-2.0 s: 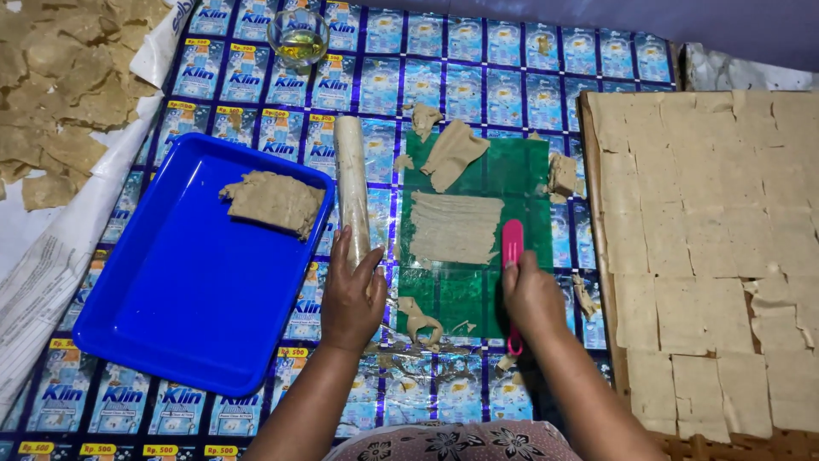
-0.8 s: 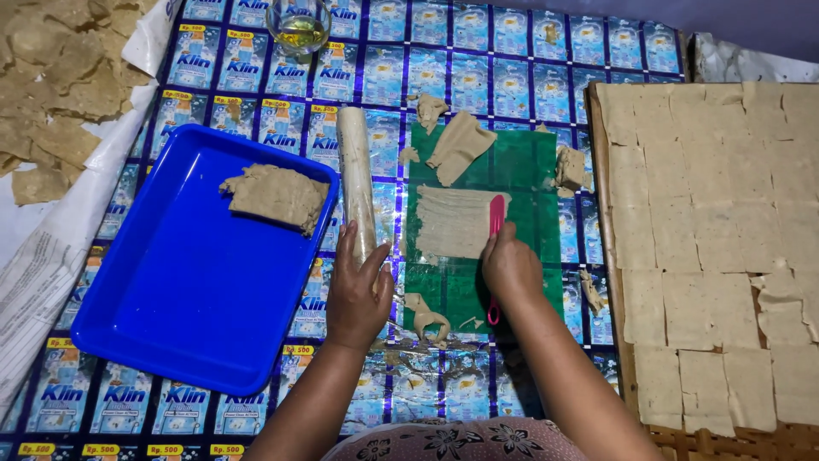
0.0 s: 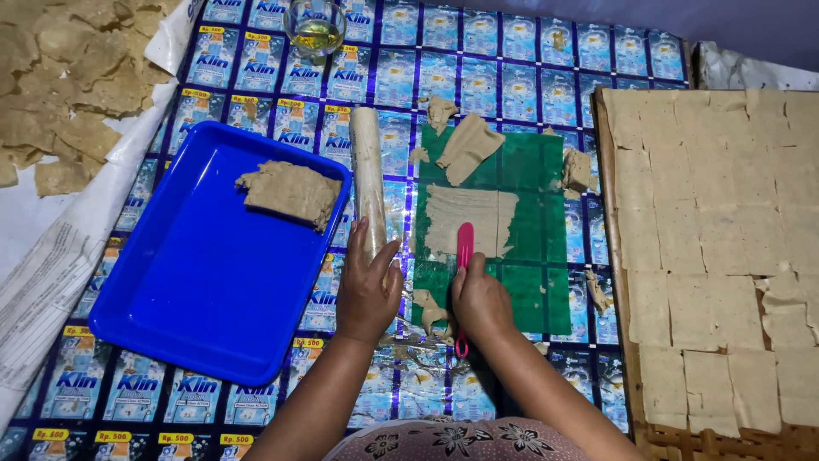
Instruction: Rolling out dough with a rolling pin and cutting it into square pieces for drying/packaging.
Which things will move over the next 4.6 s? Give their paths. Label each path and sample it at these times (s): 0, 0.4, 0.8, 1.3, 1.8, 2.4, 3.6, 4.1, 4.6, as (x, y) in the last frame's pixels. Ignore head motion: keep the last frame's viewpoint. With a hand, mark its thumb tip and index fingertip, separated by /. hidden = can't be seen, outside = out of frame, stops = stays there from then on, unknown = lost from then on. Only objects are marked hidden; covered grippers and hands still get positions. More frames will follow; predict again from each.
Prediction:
pink plastic spatula: (463, 262) (459, 259) (463, 230) (533, 233) (533, 257) (531, 201) (556, 251) (586, 246) (586, 246)
square dough piece: (473, 220) (473, 220) (473, 220) (473, 220) (473, 220) (473, 220) (460, 266) (525, 302) (624, 338)
narrow dough strip: hidden hidden hidden hidden (506, 223) (546, 169) (555, 168) stops
left hand: (393, 262)/(399, 243) (393, 262)/(399, 243) (394, 262)/(400, 243) (393, 263)/(399, 243) (392, 263)/(399, 244) (397, 261)/(402, 241) (407, 237)/(446, 246) (525, 245)/(517, 273) (569, 296)/(576, 294)
right hand: (458, 273)/(471, 269) (456, 270)/(469, 262) (459, 240)/(472, 233) (542, 256)/(538, 235) (536, 275)/(521, 247) (539, 204)/(538, 212) (553, 279)/(559, 256) (582, 281)/(540, 288) (678, 334)/(642, 325)

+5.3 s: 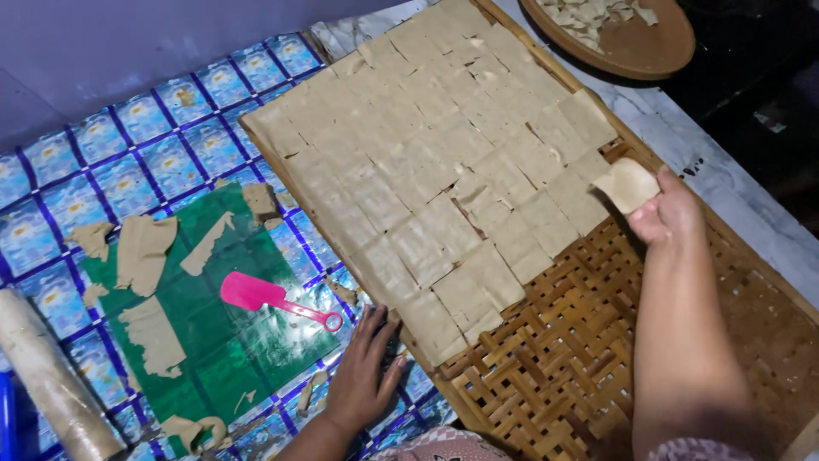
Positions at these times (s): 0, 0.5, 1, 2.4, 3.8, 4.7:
pink plastic spatula: (274, 300) (274, 300) (274, 300) (174, 347) (70, 253) outside
square dough piece: (627, 184) (628, 159) (625, 166) hidden hidden hidden
leftover dough sheet: (154, 337) (154, 337) (154, 337) (186, 318) (162, 284) (153, 281)
ring-shaped dough scrap: (195, 433) (195, 433) (195, 433) (251, 399) hidden hidden
left hand: (405, 360)/(396, 321) (403, 357)/(392, 320) (399, 357)/(389, 321) (233, 441)/(218, 409) (144, 296)/(118, 278) (133, 308)/(136, 282)
right hand: (671, 173)/(657, 176) (659, 153)/(655, 152) (652, 155)/(647, 161) (222, 331)/(213, 325) (130, 273)/(96, 263) (164, 292)/(140, 280)

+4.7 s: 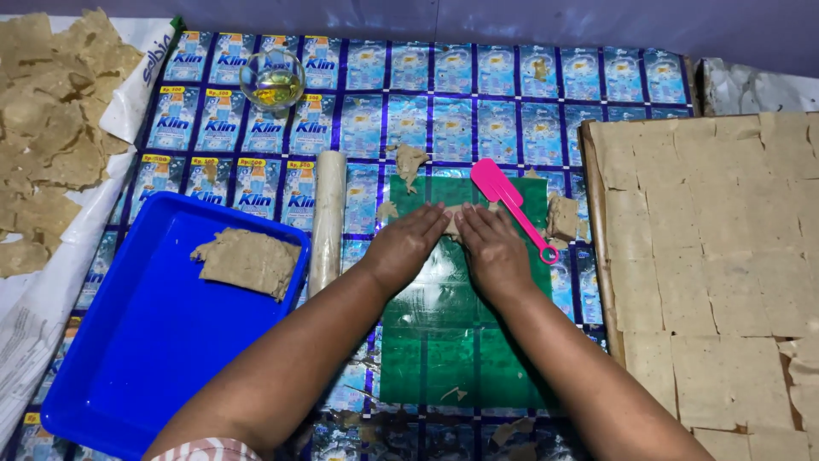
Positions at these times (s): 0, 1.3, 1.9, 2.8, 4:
rolling pin: (326, 230) (326, 230) (434, 232) (448, 208) (440, 215)
left hand: (435, 234)/(450, 216) (409, 238)/(421, 202) (429, 259)/(440, 210) (413, 176)/(405, 143) (410, 195)/(401, 173)
right hand: (463, 237)/(455, 217) (491, 226)/(492, 202) (484, 205)/(484, 189) (480, 178)/(492, 149) (467, 197)/(487, 166)

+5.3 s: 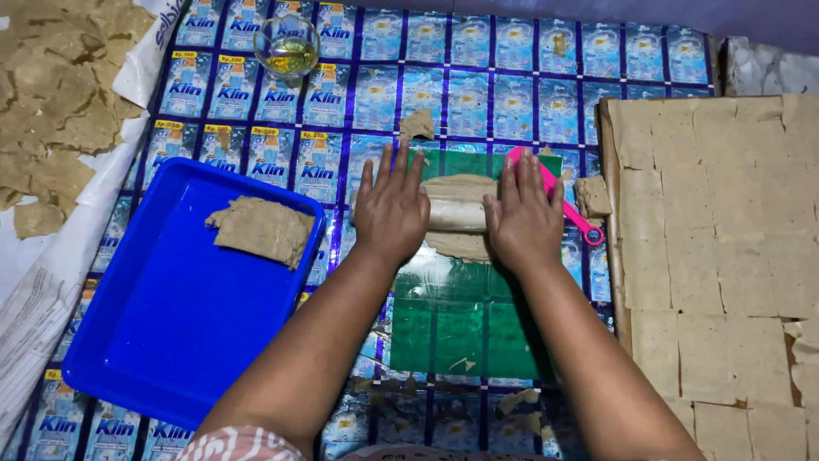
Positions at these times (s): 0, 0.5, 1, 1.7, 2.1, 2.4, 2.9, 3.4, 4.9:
rolling pin: (456, 215) (453, 230) (455, 229) (444, 284) (449, 253) (453, 242) (444, 295) (449, 259) (453, 244)
left hand: (421, 190)/(419, 154) (425, 196)/(413, 159) (423, 191)/(418, 159) (407, 298)/(405, 258) (421, 226)/(412, 194) (420, 214)/(417, 177) (408, 318)/(409, 279) (426, 246)/(415, 210) (440, 242)/(419, 228)
right hand: (487, 197)/(508, 162) (490, 196)/(506, 170) (496, 195)/(510, 165) (482, 307)/(509, 265) (486, 230)/(511, 199) (485, 212)/(500, 183) (485, 321)/(500, 280) (480, 250)/(509, 212) (456, 353)/(452, 314)

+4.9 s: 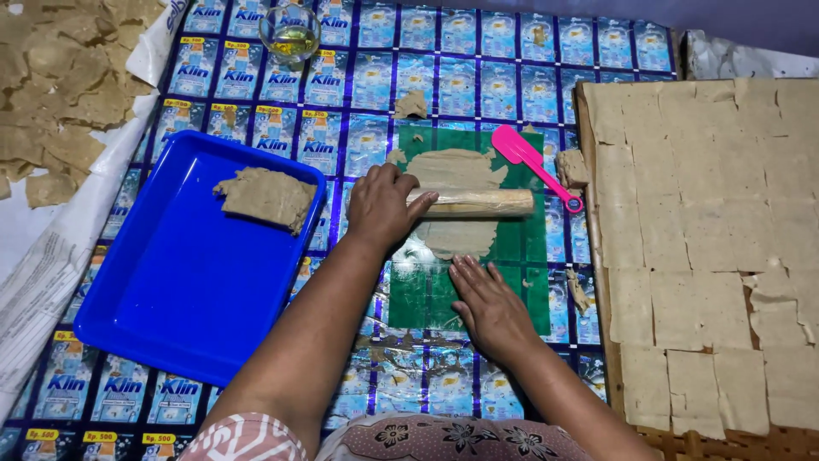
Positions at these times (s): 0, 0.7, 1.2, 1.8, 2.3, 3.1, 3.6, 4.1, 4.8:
rolling pin: (445, 202) (444, 241) (443, 247) (441, 254) (443, 250) (437, 217) (443, 174) (436, 220) (445, 231)
left hand: (433, 199)/(413, 190) (425, 260)/(416, 225) (417, 229)/(410, 200) (409, 244)/(403, 209) (410, 229)/(402, 200) (411, 183)/(398, 149) (410, 110)/(389, 70) (408, 217)/(400, 187) (419, 231)/(405, 199)
right hand: (451, 303)/(446, 267) (489, 263)/(480, 220) (470, 259)/(484, 218) (465, 276)/(488, 232) (470, 254)/(491, 213) (461, 197)/(483, 160) (469, 112)/(491, 82) (463, 225)/(482, 185) (470, 242)/(497, 200)

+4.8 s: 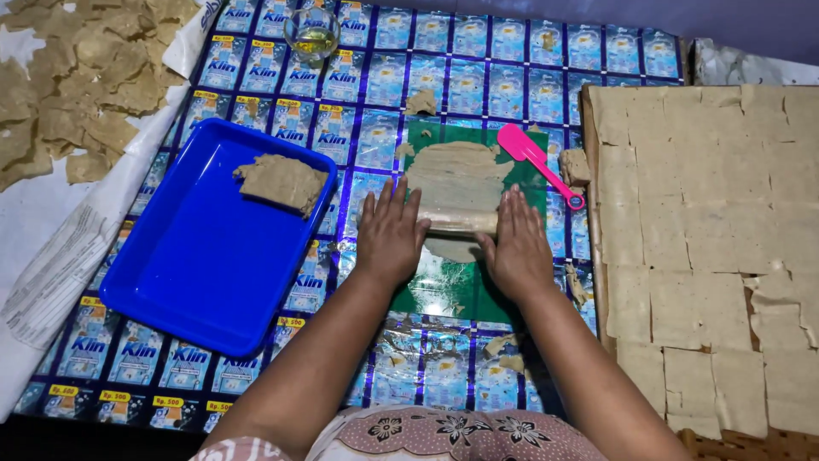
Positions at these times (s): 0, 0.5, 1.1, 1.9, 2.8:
pink plastic spatula: (539, 163) (523, 157) (542, 142) (510, 162) (437, 148)
rolling pin: (454, 223) (445, 248) (348, 173) stops
left hand: (429, 221)/(418, 191) (420, 273)/(408, 237) (366, 223)/(340, 188) (369, 231)/(353, 196) (369, 232)/(354, 197)
right hand: (477, 234)/(505, 195) (527, 182)/(525, 169) (540, 159)/(540, 151) (511, 179)/(515, 179) (442, 168)/(446, 167)

